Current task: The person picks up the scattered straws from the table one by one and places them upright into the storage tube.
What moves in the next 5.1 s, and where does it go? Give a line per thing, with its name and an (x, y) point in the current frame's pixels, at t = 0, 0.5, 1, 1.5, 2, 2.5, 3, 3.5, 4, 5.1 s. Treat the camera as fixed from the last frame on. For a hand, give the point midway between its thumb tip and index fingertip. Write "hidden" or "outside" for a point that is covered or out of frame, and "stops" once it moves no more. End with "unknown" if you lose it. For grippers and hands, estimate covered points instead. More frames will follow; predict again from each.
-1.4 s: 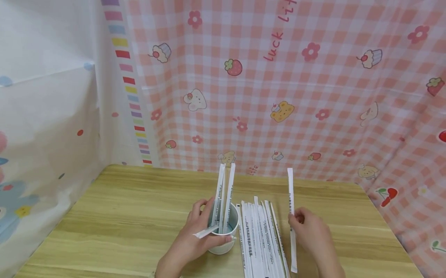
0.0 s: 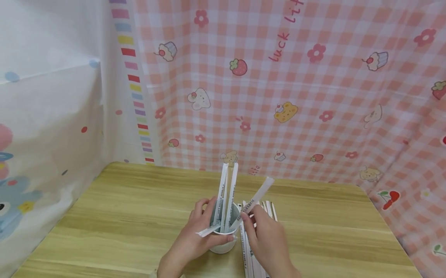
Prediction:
white paper-wrapped straw: (249, 207) (238, 209) (242, 208) (231, 197) stops
white paper-wrapped straw: hidden hidden hidden (280, 240) (280, 240) (281, 240) (280, 243) (285, 236) (291, 209) (255, 209)
right hand: (242, 211) (234, 221) (240, 217) (274, 202) (285, 218) (276, 232) (275, 236) (280, 230) (285, 205) (249, 208)

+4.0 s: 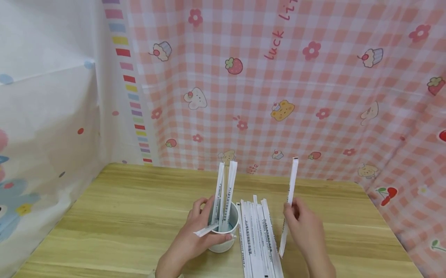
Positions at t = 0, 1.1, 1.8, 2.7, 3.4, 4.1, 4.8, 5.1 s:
white paper-wrapped straw: (289, 207) (251, 207) (235, 214) stops
right hand: (282, 203) (246, 206) (232, 224) (260, 207) (274, 216) (269, 230) (271, 236) (271, 235)

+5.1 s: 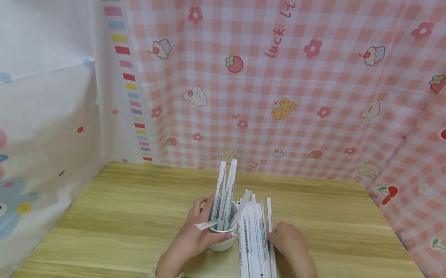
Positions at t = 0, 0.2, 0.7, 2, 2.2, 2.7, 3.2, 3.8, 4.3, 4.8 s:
white paper-wrapped straw: (272, 238) (272, 235) (281, 220) (248, 204) (237, 206) (234, 209) (230, 195) stops
right hand: (271, 234) (272, 232) (278, 216) (242, 209) (234, 212) (230, 222) (246, 210) (269, 207) (269, 221) (264, 232)

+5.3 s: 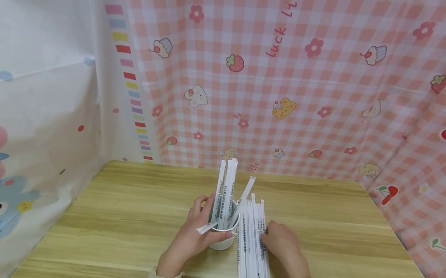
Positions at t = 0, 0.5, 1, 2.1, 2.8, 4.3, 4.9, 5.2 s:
white paper-wrapped straw: (265, 239) (267, 239) (269, 236) (286, 203) (238, 204) (234, 195) stops
right hand: (263, 233) (265, 227) (267, 227) (269, 201) (232, 213) (264, 218) (261, 225) (262, 226)

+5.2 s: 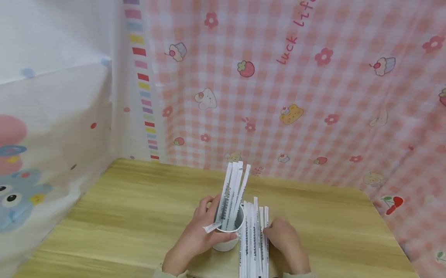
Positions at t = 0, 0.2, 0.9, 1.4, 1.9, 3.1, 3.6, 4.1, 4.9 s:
white paper-wrapped straw: (266, 242) (266, 240) (272, 222) (277, 204) (246, 207) (243, 203) (246, 199) stops
right hand: (266, 230) (266, 230) (271, 205) (274, 199) (249, 203) (238, 217) (257, 208) (267, 214) (256, 234)

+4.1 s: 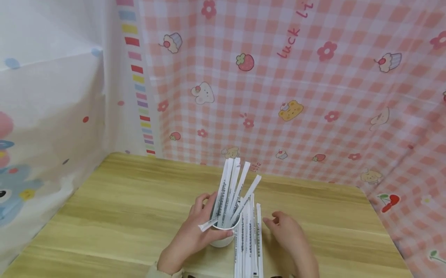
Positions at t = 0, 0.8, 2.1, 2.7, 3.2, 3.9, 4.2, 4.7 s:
white paper-wrapped straw: (259, 240) (257, 241) (272, 219) (278, 199) (264, 203) (237, 213) (237, 205) (236, 197)
right hand: (264, 212) (252, 231) (268, 206) (271, 198) (255, 203) (231, 212) (229, 214) (239, 202)

